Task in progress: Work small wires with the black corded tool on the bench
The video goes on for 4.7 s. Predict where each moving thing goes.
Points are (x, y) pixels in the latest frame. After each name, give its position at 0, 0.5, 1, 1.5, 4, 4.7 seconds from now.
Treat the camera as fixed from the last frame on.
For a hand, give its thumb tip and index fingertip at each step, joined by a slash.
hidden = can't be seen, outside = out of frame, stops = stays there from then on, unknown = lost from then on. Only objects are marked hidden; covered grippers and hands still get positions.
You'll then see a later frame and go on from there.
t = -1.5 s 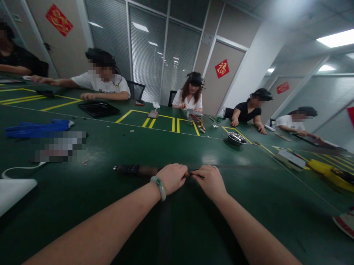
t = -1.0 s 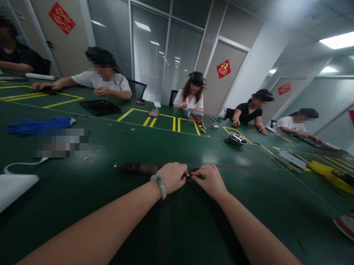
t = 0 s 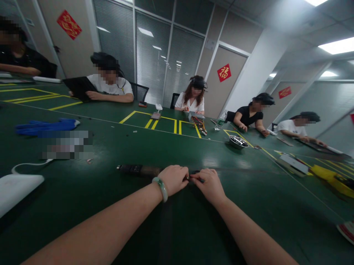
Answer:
black corded electric screwdriver: (150, 172) (151, 172) (151, 172) (151, 172) (261, 182) (239, 174)
right hand: (193, 178)/(192, 178) (193, 178)/(191, 178) (192, 178)/(190, 177) (192, 176)/(188, 177) (268, 187)/(279, 186) (250, 182)/(253, 177)

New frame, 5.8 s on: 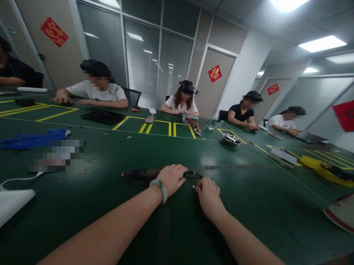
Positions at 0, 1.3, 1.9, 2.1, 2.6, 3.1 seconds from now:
left hand: (186, 180)/(188, 172) (185, 180)/(185, 178) (185, 180)/(185, 178) (185, 180)/(185, 179) (185, 179)/(185, 179) (185, 179)/(186, 174)
right hand: (198, 189)/(198, 189) (196, 180)/(195, 180) (192, 181)/(195, 181) (192, 181)/(194, 181) (191, 179)/(192, 179) (191, 177)/(188, 178)

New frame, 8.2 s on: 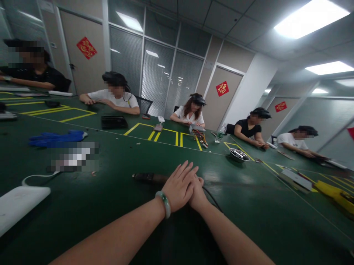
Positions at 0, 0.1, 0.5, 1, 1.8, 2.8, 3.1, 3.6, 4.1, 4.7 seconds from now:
left hand: (192, 185)/(198, 168) (191, 183)/(196, 167) (192, 193)/(196, 183) (190, 191)/(192, 189) (192, 189)/(194, 188) (191, 190)/(191, 188) (191, 190)/(191, 187) (191, 190)/(192, 187) (191, 190)/(191, 189) (191, 191)/(191, 185)
right hand: (183, 185)/(180, 177) (180, 184)/(177, 176) (209, 211)/(209, 203) (209, 184)/(208, 183) (201, 191)/(199, 190) (199, 191)/(197, 190) (198, 190)/(195, 189) (199, 190)/(194, 187) (197, 190)/(192, 186) (198, 189)/(193, 189)

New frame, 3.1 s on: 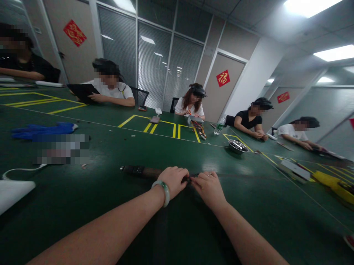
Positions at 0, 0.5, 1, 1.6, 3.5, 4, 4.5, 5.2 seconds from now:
black corded electric screwdriver: (153, 173) (153, 174) (153, 173) (154, 174) (278, 202) stops
right hand: (194, 182)/(191, 181) (195, 182)/(190, 179) (193, 181)/(188, 178) (194, 180)/(189, 181) (166, 191)/(158, 180) (168, 192)/(162, 183) (169, 192)/(165, 184) (225, 177)/(229, 169)

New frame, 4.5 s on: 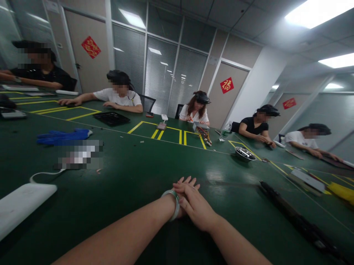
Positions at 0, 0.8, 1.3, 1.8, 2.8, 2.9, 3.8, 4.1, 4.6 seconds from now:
black corded electric screwdriver: (292, 215) (292, 215) hidden hidden (169, 184) (169, 185) (161, 184) stops
left hand: (194, 205)/(200, 189) (200, 203)/(201, 185) (201, 202)/(202, 186) (202, 203)/(204, 180) (200, 198)/(204, 185) (200, 197)/(203, 187) (190, 187)/(191, 183) (192, 191)/(191, 189) (192, 192)/(191, 189)
right hand: (181, 200)/(176, 191) (234, 186)/(238, 179) unknown

